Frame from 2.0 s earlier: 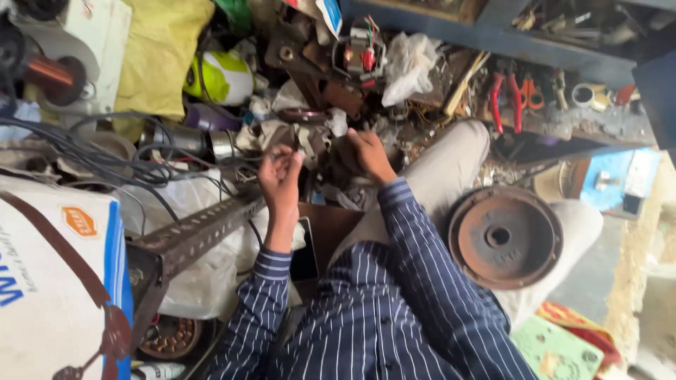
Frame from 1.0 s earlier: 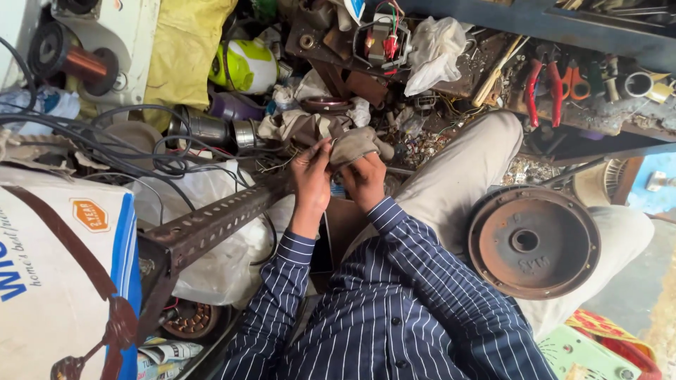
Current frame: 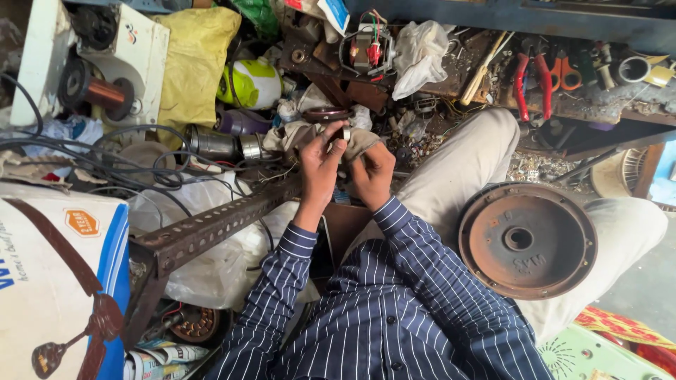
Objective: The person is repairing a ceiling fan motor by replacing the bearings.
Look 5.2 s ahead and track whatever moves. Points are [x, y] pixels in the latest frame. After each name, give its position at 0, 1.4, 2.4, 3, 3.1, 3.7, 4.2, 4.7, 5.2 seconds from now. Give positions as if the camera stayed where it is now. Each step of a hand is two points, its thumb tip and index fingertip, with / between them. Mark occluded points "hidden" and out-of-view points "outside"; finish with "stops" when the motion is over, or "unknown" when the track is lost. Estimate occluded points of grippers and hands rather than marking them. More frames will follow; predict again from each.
small steel ball bearing: [344, 134] [354, 141] hidden hidden hidden hidden [370, 129] [357, 142] [362, 128]
grey-brown cleaning rag: [361, 142] [380, 136] [377, 133] [362, 131] [362, 131] [370, 127] [396, 133] [370, 138] [380, 134]
left hand: [345, 141]/[343, 122] [347, 137]/[351, 138] [343, 133]/[353, 135] [341, 128]/[352, 132] [344, 129]/[354, 130] [356, 129]/[364, 130] [359, 124]/[369, 124] [358, 133]/[369, 132] [355, 126]/[365, 127]
right hand: [352, 152]/[351, 141] [366, 139]/[366, 131] [362, 145]/[361, 134] [366, 143]/[362, 137] [364, 144]/[358, 133] [365, 131]/[367, 125] [391, 138]/[393, 129] [366, 142]/[367, 134] [368, 144]/[371, 134]

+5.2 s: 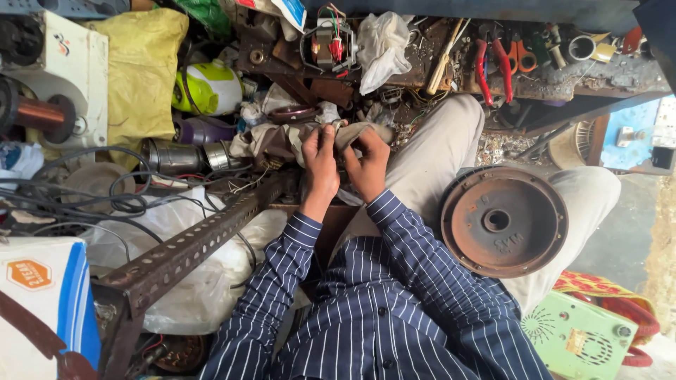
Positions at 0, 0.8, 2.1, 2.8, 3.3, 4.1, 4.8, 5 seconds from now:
grey-brown cleaning rag: [357, 134] [369, 132] [359, 132] [369, 126] [353, 127] [349, 137] [349, 145] [364, 143]
right hand: [345, 146]/[347, 136] [362, 135]/[353, 126] [355, 141]/[355, 132] [353, 136]/[356, 128] [347, 147]/[345, 137] [353, 137]/[352, 125] [347, 142]/[346, 140] [378, 122]/[379, 113]

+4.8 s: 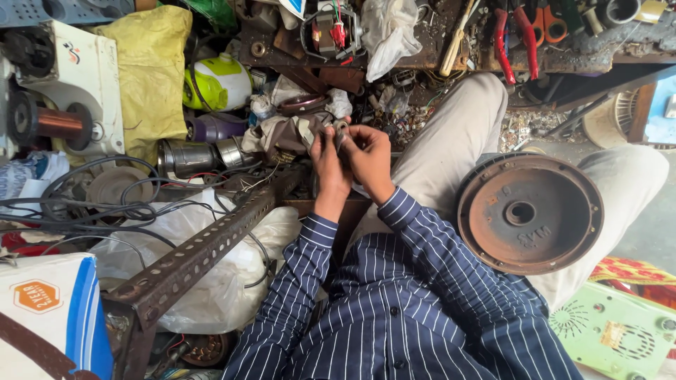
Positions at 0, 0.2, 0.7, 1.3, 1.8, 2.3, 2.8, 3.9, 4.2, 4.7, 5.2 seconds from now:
small steel ball bearing: [340, 131] [331, 135] [313, 147] hidden hidden [339, 130] hidden hidden hidden hidden [318, 137]
grey-brown cleaning rag: [346, 140] [361, 137] [347, 128] [342, 125] [345, 120] [356, 119] [346, 128] [347, 123] [345, 122] [347, 131] [370, 122]
left hand: [328, 127]/[337, 121] [319, 134]/[324, 128] [320, 137]/[325, 141] [328, 131]/[335, 130] [332, 132]/[338, 133] [327, 130]/[336, 131] [333, 128]/[343, 125] [335, 134]/[340, 131] [335, 135]/[338, 132] [329, 129]/[337, 126] [299, 140]/[315, 131]
right hand: [343, 137]/[343, 135] [375, 113]/[375, 104] [362, 119]/[345, 115] [341, 128]/[337, 115] [344, 126]/[351, 103] [352, 131]/[354, 110] [345, 134]/[342, 115] [351, 131]/[348, 115] [343, 133]/[340, 121] [344, 140]/[341, 123] [363, 125]/[365, 113]

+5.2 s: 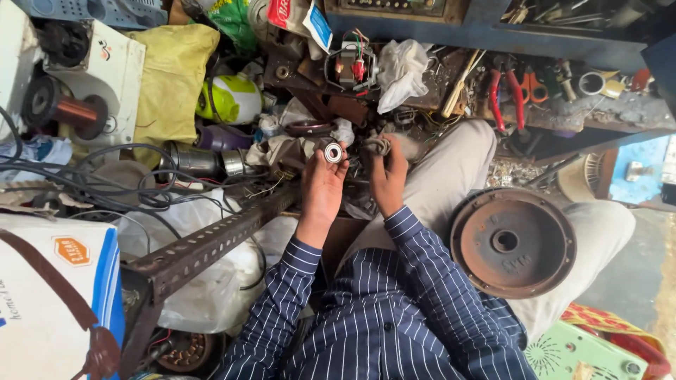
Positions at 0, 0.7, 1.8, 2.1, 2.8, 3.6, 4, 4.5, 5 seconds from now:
small steel ball bearing: [334, 153] [399, 182] [554, 280] [566, 297] [553, 304] [537, 302] [514, 277] [510, 266] [522, 259]
left hand: [317, 153]/[332, 148] [386, 168]/[401, 171] [549, 230]/[559, 193] [566, 246]/[559, 181] [548, 328]/[581, 227] [522, 316]/[562, 223] [504, 276]/[518, 260] [496, 248]/[520, 258] [507, 261]/[516, 247]
right hand: [376, 149]/[379, 139] [408, 213]/[416, 186] [515, 343]/[547, 269] [557, 363]/[570, 280] [549, 359]/[523, 292] [555, 342]/[516, 293] [508, 292]/[514, 281] [503, 277]/[546, 257] [506, 263]/[542, 246]

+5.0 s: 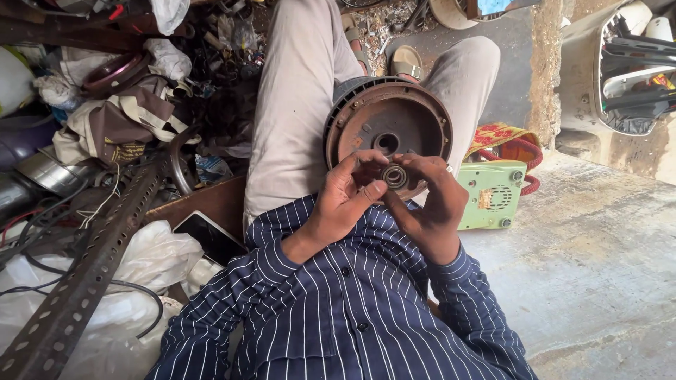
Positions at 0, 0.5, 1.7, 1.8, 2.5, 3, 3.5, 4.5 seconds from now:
small steel ball bearing: [394, 176] [361, 164] [255, 110] [255, 112] [256, 114] [293, 117] [349, 143] [343, 155]
thin screwdriver: hidden hidden hidden hidden hidden [446, 77] [414, 173] [386, 173]
left hand: [382, 185]/[386, 162] [363, 206]/[346, 153] [242, 117]/[249, 104] [244, 117]/[246, 104] [244, 119]/[244, 109] [280, 129]/[282, 111] [334, 139]/[342, 131] [336, 165]/[338, 148]
right hand: [381, 188]/[407, 159] [364, 179]/[365, 147] [297, 6]/outside [308, 1]/outside outside [444, 83]/[440, 71] [435, 193]/[427, 173] [411, 200]/[397, 173]

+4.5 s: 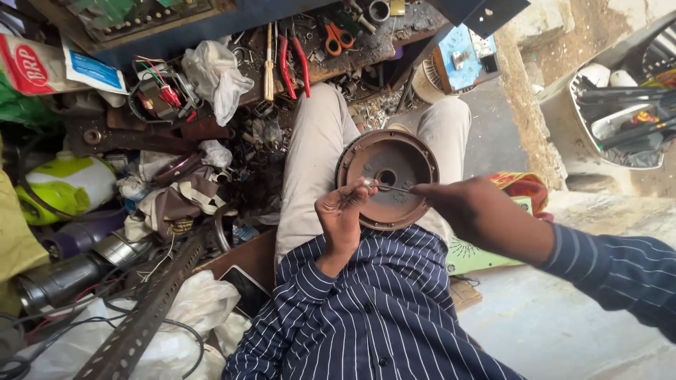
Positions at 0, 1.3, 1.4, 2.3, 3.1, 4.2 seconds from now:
small steel ball bearing: [369, 185] [339, 182] [340, 186] [341, 189] [343, 185] [315, 186]
thin screwdriver: [407, 190] [382, 190] [389, 194] [373, 209] [369, 209] [346, 200]
left hand: [364, 193]/[363, 180] [343, 187]/[340, 175] [342, 193]/[338, 179] [331, 192]/[334, 182] [334, 187]/[337, 180] [315, 185]/[318, 180]
right hand: [433, 209]/[416, 190] [406, 208]/[384, 184] [410, 199]/[390, 190] [395, 237]/[378, 205] [379, 227]/[371, 202] [363, 217]/[357, 213]

